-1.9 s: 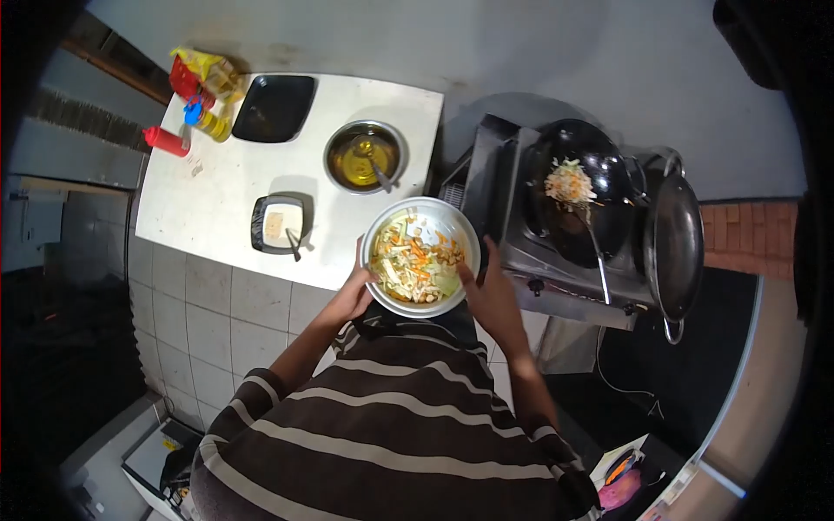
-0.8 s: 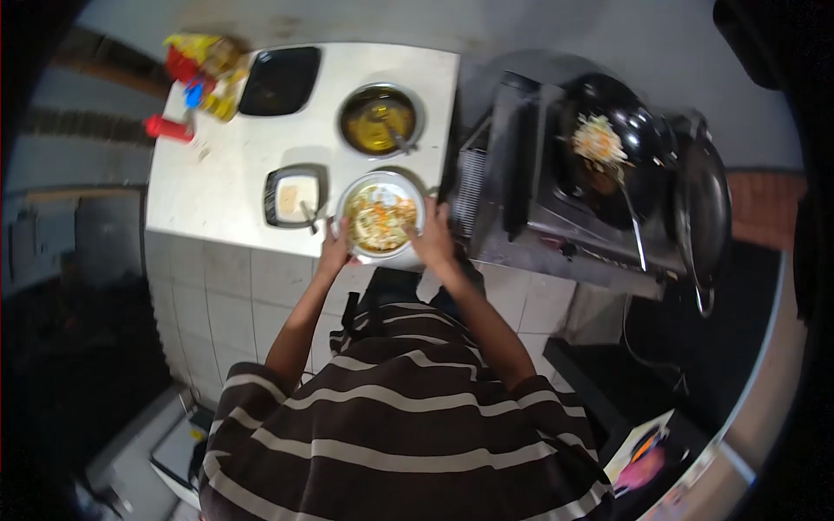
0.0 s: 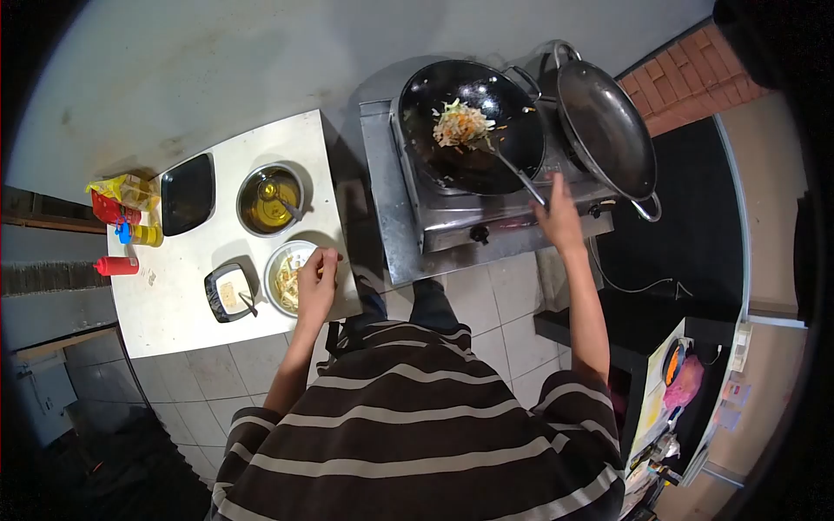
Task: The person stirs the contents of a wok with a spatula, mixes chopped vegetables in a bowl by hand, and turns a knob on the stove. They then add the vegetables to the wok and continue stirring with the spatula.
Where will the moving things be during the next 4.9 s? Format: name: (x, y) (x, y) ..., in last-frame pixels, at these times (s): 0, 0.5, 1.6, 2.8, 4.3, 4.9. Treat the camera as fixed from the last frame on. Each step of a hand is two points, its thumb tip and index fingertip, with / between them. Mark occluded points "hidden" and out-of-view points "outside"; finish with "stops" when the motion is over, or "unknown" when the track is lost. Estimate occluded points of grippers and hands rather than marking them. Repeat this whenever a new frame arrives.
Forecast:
slotted metal spatula: (503, 159) (510, 124) (522, 101) (498, 116) (487, 113) (512, 107)
left hand: (331, 250)/(338, 259) (439, 179)/(413, 147) stops
right hand: (541, 200)/(549, 173) (552, 131)/(553, 127) (554, 88)/(550, 86) (530, 106)/(527, 105) (516, 109)/(515, 108) (544, 94)/(539, 92)

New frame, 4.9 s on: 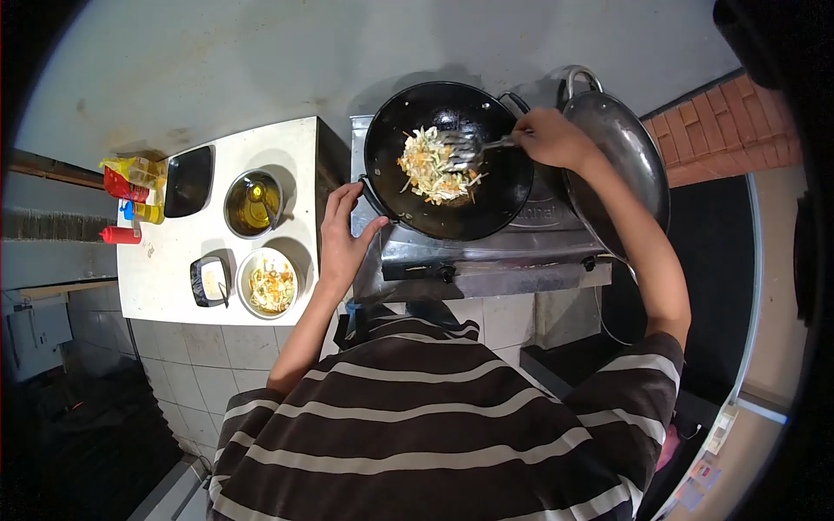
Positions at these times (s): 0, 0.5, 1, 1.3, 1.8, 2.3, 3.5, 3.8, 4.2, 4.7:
slotted metal spatula: (495, 143) (512, 135) (521, 148) (509, 165) (491, 108) (441, 92) (459, 155) (500, 134) (496, 165) (496, 186)
left hand: (382, 220)/(362, 187) (383, 221)/(362, 188) (381, 221)/(361, 189) (379, 222)/(358, 188) (379, 222)/(356, 188) (382, 222)/(359, 190) (382, 224)/(361, 190) (379, 224)/(358, 190) (333, 256)/(315, 234) (264, 315)/(246, 316)
right hand: (519, 134)/(517, 131) (526, 129)/(529, 126) (545, 135)/(548, 134) (524, 146)/(537, 145) (512, 100)/(505, 98) (470, 93)/(449, 90) (484, 152)/(486, 153) (531, 128)/(532, 125) (533, 178)/(529, 170) (533, 217)/(539, 216)

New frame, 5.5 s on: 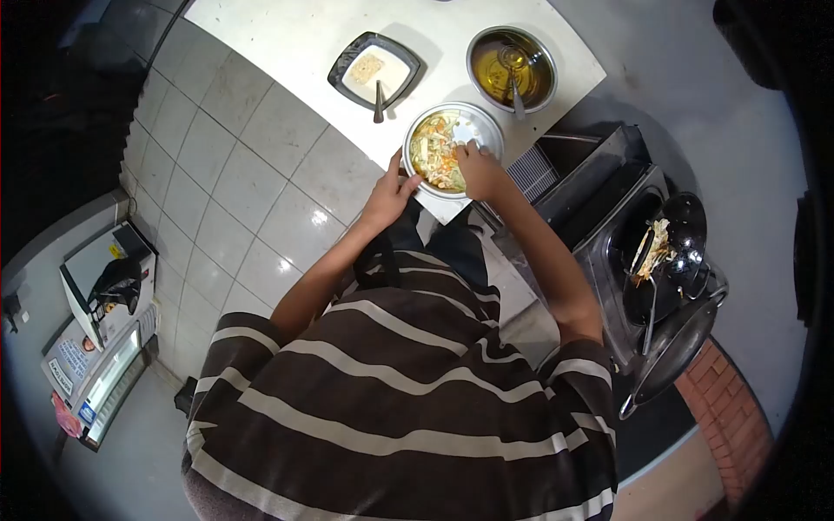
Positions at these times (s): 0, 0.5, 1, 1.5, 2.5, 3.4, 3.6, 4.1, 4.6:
white bowl of chopped vegetables: (452, 150) (451, 150) (453, 150) (453, 149) (455, 148) (449, 146) (449, 146) (446, 144) (469, 161)
handful of chopped vegetables: hidden hidden hidden hidden hidden (486, 172) (507, 181) (681, 282) hidden
left hand: (419, 176)/(402, 149) (420, 176)/(403, 145) (420, 177)/(404, 144) (420, 175)/(406, 152) (420, 175)/(404, 149) (420, 174)/(405, 147) (420, 174)/(404, 146) (419, 173)/(401, 144) (459, 209)/(446, 181)
right hand: (468, 180)/(459, 151) (462, 163)/(466, 145) (472, 153)/(465, 138) (454, 169)/(460, 156) (436, 166)/(455, 156) (473, 175)/(483, 167) (489, 188)/(490, 180) (672, 285)/(677, 277) (694, 285)/(693, 280)

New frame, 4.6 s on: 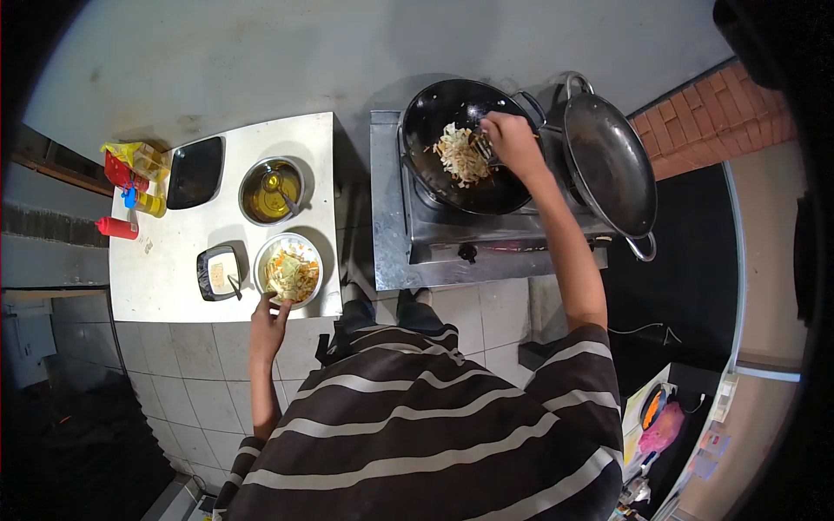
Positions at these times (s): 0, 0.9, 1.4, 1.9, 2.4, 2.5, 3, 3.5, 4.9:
slotted metal spatula: (495, 159) (523, 178) (521, 150) (522, 134) (522, 133) (522, 133) (524, 135) (524, 136) (528, 109)
left hand: (288, 301)/(276, 295) (411, 223)/(395, 203) (433, 204)/(407, 169) (434, 195)/(409, 156) stops
right hand: (484, 125)/(482, 124) (553, 189)/(559, 182) (543, 171)/(544, 169) (554, 163)/(545, 133) (557, 166)/(548, 136) (557, 168)/(548, 138) (558, 172)/(550, 140) (556, 173)/(548, 139) (558, 121)/(553, 107)

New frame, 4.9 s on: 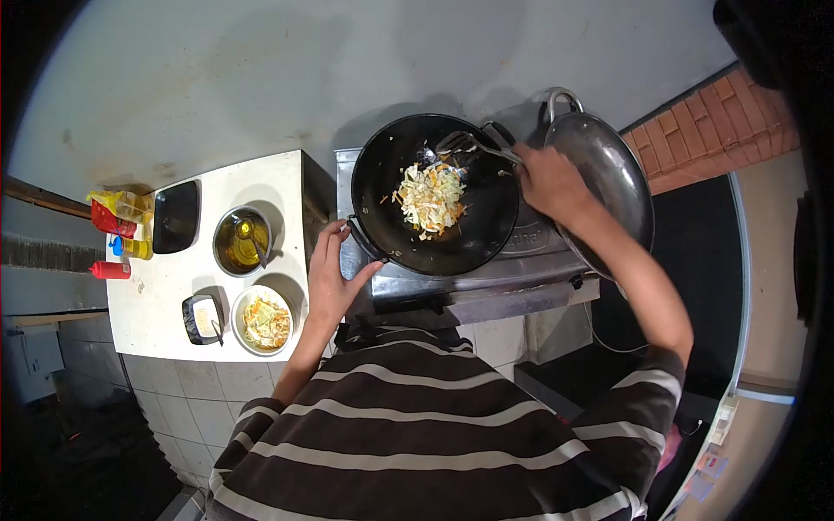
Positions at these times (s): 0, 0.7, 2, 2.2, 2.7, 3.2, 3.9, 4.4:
slotted metal spatula: (493, 151) (474, 179) (426, 140) (445, 166) (461, 175) (454, 208) (501, 170) (472, 195)
right hand: (524, 169)/(520, 151) (491, 189)/(486, 177) (460, 150)/(435, 137) (473, 182)/(449, 177) (497, 183)/(464, 168) (486, 207)/(479, 201) (514, 161)/(520, 159) (491, 191)/(499, 192)

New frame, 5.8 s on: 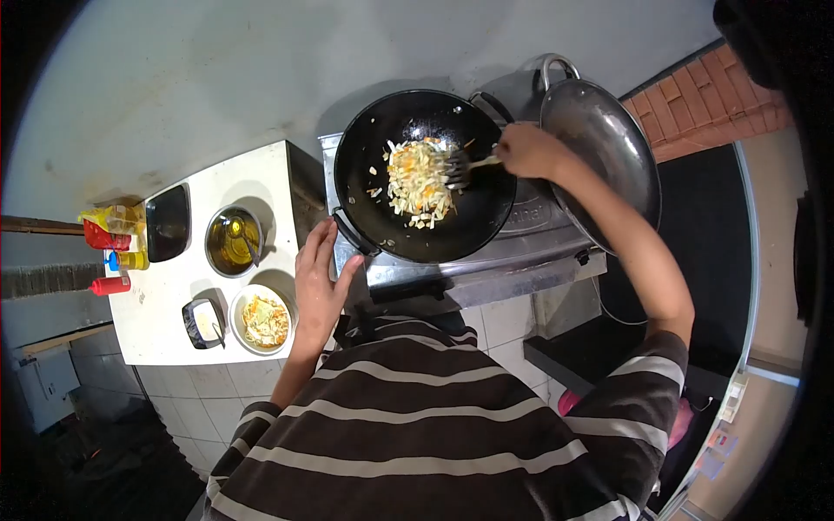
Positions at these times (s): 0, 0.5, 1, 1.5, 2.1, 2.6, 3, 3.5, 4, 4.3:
slotted metal spatula: (485, 162) (452, 113) (436, 129) (426, 153) (483, 104) (482, 108) (470, 139) (472, 148) (506, 139) (460, 184)
right hand: (498, 150)/(505, 148) (480, 131)/(470, 120) (478, 148)/(445, 123) (478, 180)/(439, 150) (510, 111)/(502, 103) (501, 101)/(498, 98) (488, 122)/(489, 124) (496, 146)/(496, 141) (514, 127)/(515, 130) (473, 184)/(470, 179)

